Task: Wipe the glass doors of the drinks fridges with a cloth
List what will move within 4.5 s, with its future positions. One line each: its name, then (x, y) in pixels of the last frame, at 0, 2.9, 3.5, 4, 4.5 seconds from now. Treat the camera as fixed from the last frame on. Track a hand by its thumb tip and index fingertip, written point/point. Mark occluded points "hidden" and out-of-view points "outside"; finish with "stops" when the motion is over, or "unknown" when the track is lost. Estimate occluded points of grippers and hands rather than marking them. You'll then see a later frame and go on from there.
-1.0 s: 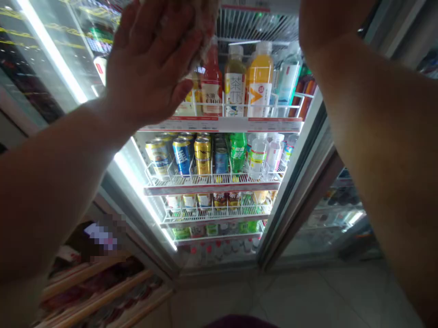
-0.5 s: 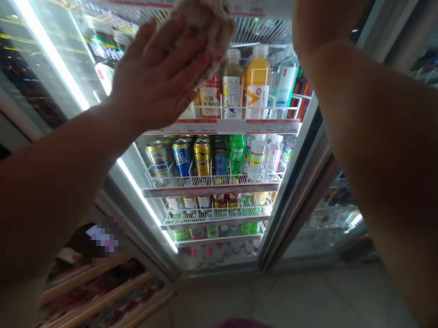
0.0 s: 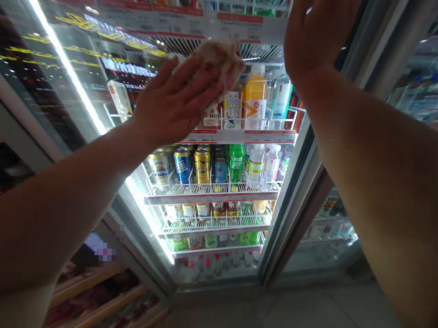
crumpled beige cloth: (218, 65) hidden hidden (264, 50) (271, 45)
left hand: (205, 120)/(222, 85) (139, 76)/(130, 51) unknown

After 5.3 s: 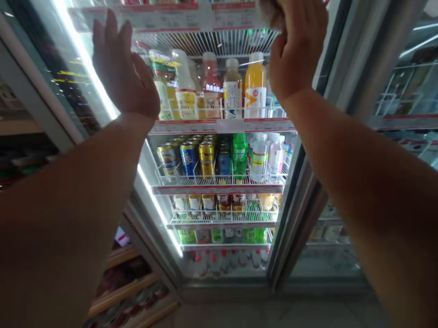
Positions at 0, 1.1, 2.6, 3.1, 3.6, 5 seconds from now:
crumpled beige cloth: (272, 13) (268, 11) (240, 28) (234, 41) (235, 38) (267, 10)
left hand: (134, 58)/(125, 23) (134, 52)/(130, 26) (129, 62)/(130, 26) (115, 40)/(104, 17) (131, 48)/(130, 26) (143, 61)/(134, 27)
right hand: (282, 47)/outside (282, 43)/(262, 25) (256, 57)/(241, 37) (254, 63)/(236, 46) (256, 63)/(238, 38) (271, 45)/(263, 18)

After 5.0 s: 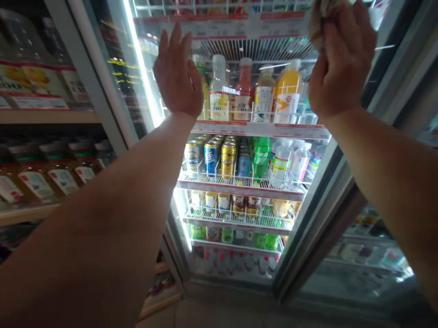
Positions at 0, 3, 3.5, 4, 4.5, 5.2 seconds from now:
crumpled beige cloth: (322, 19) hidden hidden hidden (277, 77) (309, 52)
left hand: (193, 64)/(190, 34) (196, 68)/(201, 41) (195, 74)/(196, 37) (201, 80)/(201, 38) (203, 72)/(196, 38) (202, 74)/(195, 41)

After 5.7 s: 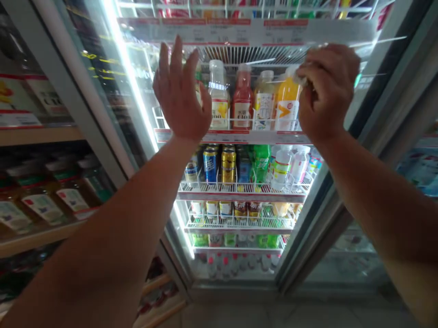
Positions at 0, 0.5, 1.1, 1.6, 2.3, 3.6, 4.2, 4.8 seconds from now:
crumpled beige cloth: (303, 75) (301, 80) (311, 17) (268, 35) (242, 70) (240, 71) (269, 56) (258, 61)
left hand: (208, 86)/(200, 51) (208, 88)/(200, 52) (205, 90)/(199, 55) (190, 103)/(190, 68) (175, 101)/(171, 66) (175, 102)/(173, 72) (173, 102)/(173, 72) (190, 115)/(182, 79)
right hand: (314, 78)/(302, 70) (309, 89)/(296, 90) (296, 47)/(283, 47) (261, 69)/(256, 40) (247, 87)/(235, 77) (249, 87)/(237, 70) (264, 73)/(257, 50) (251, 91)/(239, 69)

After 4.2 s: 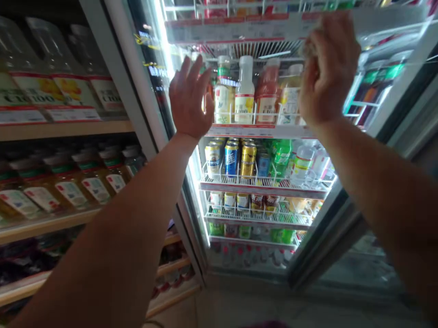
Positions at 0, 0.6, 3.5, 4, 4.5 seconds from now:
crumpled beige cloth: (310, 49) (299, 55) hidden hidden (335, 120)
left hand: (214, 96)/(214, 68) (229, 107)/(221, 74) unknown
right hand: (303, 66)/(297, 43) (289, 83)/(277, 63) (354, 151)/(369, 160) unknown

